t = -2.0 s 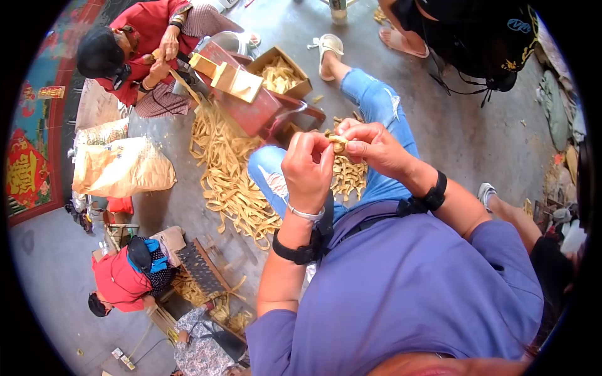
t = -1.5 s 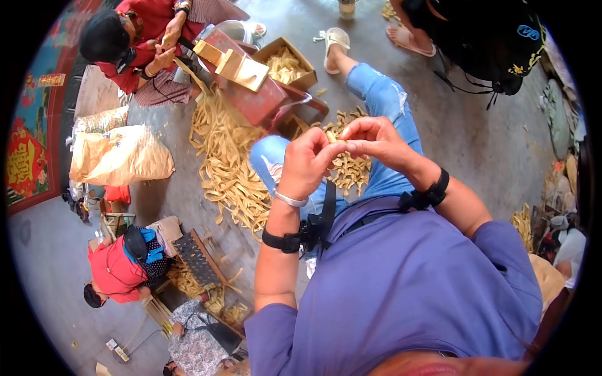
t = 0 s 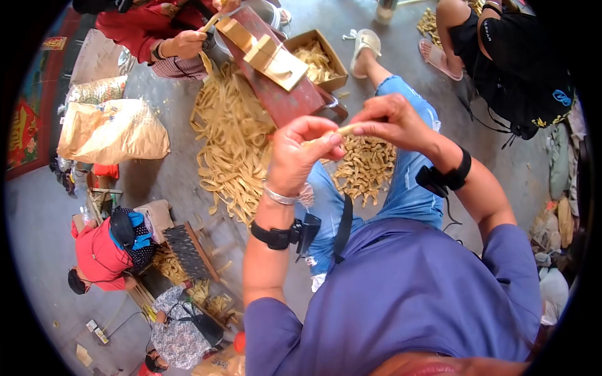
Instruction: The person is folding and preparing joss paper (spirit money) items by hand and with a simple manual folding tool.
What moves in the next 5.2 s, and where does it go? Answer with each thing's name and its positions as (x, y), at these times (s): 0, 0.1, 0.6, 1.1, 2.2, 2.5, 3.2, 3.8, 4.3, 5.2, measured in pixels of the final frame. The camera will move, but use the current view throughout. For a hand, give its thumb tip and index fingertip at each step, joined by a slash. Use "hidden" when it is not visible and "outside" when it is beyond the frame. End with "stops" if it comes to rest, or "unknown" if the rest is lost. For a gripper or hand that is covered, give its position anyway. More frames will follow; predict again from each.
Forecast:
tan paper strip: (337, 133) (326, 122) (328, 105) (322, 117) (285, 56) (325, 43) (407, 160) (419, 187) (398, 186) (400, 191)
left hand: (337, 137)/(334, 130) (323, 127)/(322, 122) (299, 112)/(295, 114) (311, 135)/(300, 128) (272, 71)/(273, 72) (332, 94)/(339, 93) (400, 171)/(401, 169) (401, 186)/(393, 172) (392, 185)/(394, 179) (401, 203)/(392, 198)
right hand: (356, 132)/(353, 126) (351, 118)/(351, 117) (348, 95)/(347, 99) (342, 105)/(344, 106) (292, 48)/(292, 46) (329, 45)/(322, 46) (412, 154)/(406, 154) (428, 180)/(420, 181) (404, 195)/(401, 184) (413, 200)/(410, 182)

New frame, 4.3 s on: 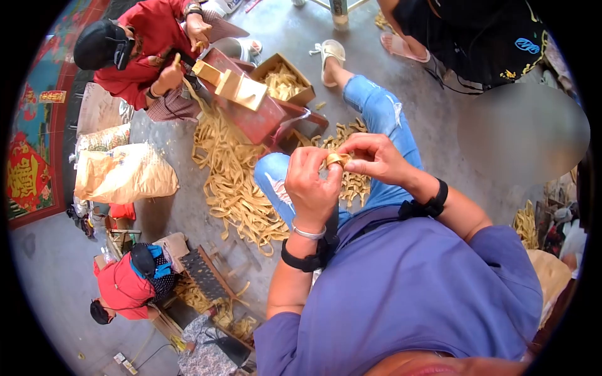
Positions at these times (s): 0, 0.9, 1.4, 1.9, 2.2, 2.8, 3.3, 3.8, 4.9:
tan paper strip: (337, 160) (339, 163) (326, 163) (305, 162) (305, 169) (280, 141) (236, 86) (256, 73) hidden
left hand: (330, 160)/(329, 154) (345, 174)/(333, 171) (312, 167)/(299, 156) (304, 169)/(296, 163) (284, 182)/(280, 178) (279, 154)/(271, 157) (234, 95)/(241, 100) (275, 103)/(287, 103) (329, 160)/(323, 158)
right hand: (346, 166)/(342, 158) (352, 168)/(347, 154) (348, 160)/(345, 154) (332, 156)/(323, 146) (327, 162)/(328, 155) (291, 137)/(288, 130) (241, 77)/(243, 75) (257, 66)/(254, 70) (334, 158)/(332, 152)

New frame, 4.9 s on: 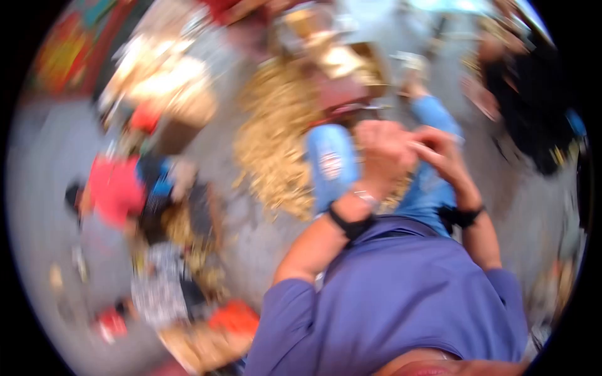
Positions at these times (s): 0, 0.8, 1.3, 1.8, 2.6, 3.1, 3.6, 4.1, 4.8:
tan paper strip: hidden hidden hidden (349, 175) (376, 159) (414, 144) (409, 127) (392, 137) (388, 117)
left hand: (412, 147)/(408, 142) (331, 188)/(316, 176) (334, 192)/(328, 193) (331, 185)/(339, 189) (383, 167)/(374, 151) (398, 149)/(390, 146) (396, 123)/(400, 113) (381, 113)/(398, 124) (383, 114)/(394, 116)
right hand: (416, 148)/(414, 142) (358, 149)/(348, 143) (337, 171)/(331, 167) (356, 166)/(350, 159) (396, 163)/(395, 152) (438, 146)/(438, 141) (433, 135)/(434, 131) (409, 146)/(409, 148) (426, 147)/(422, 148)

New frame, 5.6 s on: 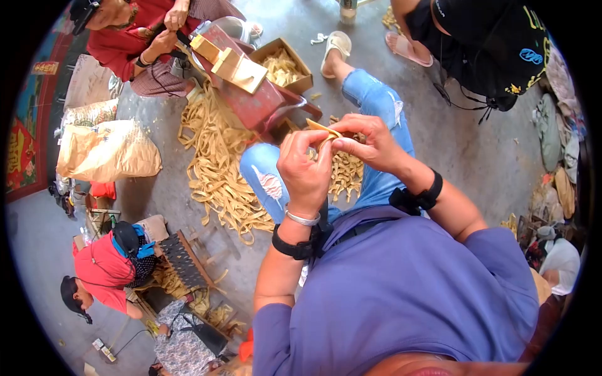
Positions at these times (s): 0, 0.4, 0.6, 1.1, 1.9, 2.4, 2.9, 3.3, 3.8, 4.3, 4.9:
tan paper strip: (325, 131) (343, 146) (343, 157) (342, 144) (323, 148) (301, 130) (280, 132) (260, 98) (236, 70) (262, 53) (239, 64)
left hand: (328, 142)/(323, 138) (328, 150)/(328, 138) (335, 160)/(340, 151) (346, 155)/(340, 143) (286, 144)/(290, 141) (291, 148)/(287, 136) (283, 136)/(275, 120) (254, 108)/(249, 114) (230, 76)/(236, 85) (261, 85)/(259, 78) (233, 72)/(233, 72)
right hand: (335, 140)/(335, 135) (358, 156)/(350, 160) (349, 162)/(348, 159) (351, 142)/(344, 149) (341, 151)/(337, 146) (324, 129)/(324, 125) (288, 131)/(293, 128) (268, 89)/(269, 87) (243, 61)/(245, 59) (262, 49)/(258, 56) (245, 57)/(240, 52)

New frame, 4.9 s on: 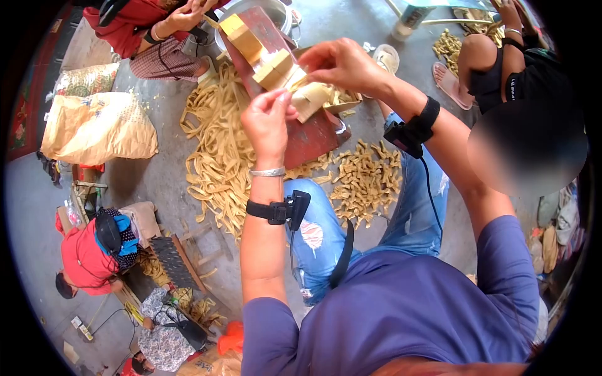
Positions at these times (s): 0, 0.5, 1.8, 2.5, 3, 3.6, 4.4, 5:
tan paper strip: (297, 83) (284, 84) (361, 176) hidden hidden hidden hidden hidden
long tan paper strip: hidden hidden hidden (271, 206) (203, 209) (183, 254) (357, 356) (380, 306)
left hand: (287, 92)/(286, 90) (272, 89)/(273, 90) (352, 172)/(350, 163) (276, 209)/(275, 209) (209, 215)/(197, 213) (243, 296)/(237, 278) (353, 348)/(348, 354) (376, 302)/(377, 303)
right hand: (310, 76)/(303, 64) (298, 76)/(287, 59) (361, 184)/(356, 176) (367, 103)/(363, 95) (323, 177)/(317, 171) (218, 289)/(212, 279) (399, 348)/(384, 361) (394, 310)/(402, 303)

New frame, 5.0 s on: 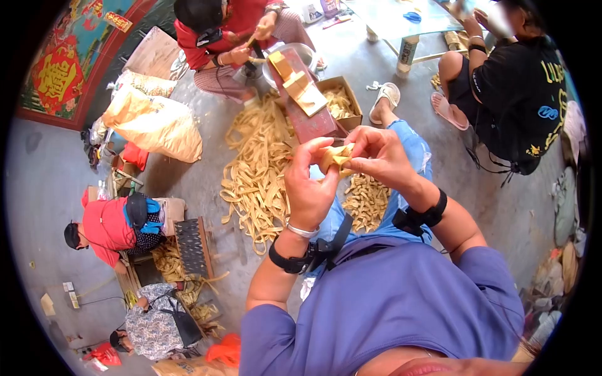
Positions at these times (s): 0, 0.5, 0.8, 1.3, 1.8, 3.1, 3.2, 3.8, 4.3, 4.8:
long tan paper strip: (336, 157) (358, 154) (352, 157) (326, 152) (336, 151) (331, 143) (329, 136) (317, 131) (321, 106) (333, 102)
left hand: (336, 164)/(328, 141) (345, 164)/(345, 144) (343, 158)/(346, 142) (294, 139)/(302, 143) (327, 157)/(322, 149) (318, 130)/(322, 130) (310, 119)/(316, 119) (312, 116)/(310, 115) (297, 94)/(297, 94) (312, 105)/(315, 106)
right hand: (347, 162)/(353, 159) (350, 153)/(350, 138) (349, 157)/(353, 145) (351, 159)/(348, 150) (353, 150)/(348, 142) (336, 131)/(337, 127) (335, 124)/(336, 121) (321, 116)/(319, 113) (311, 84)/(311, 82) (320, 78)/(321, 78)

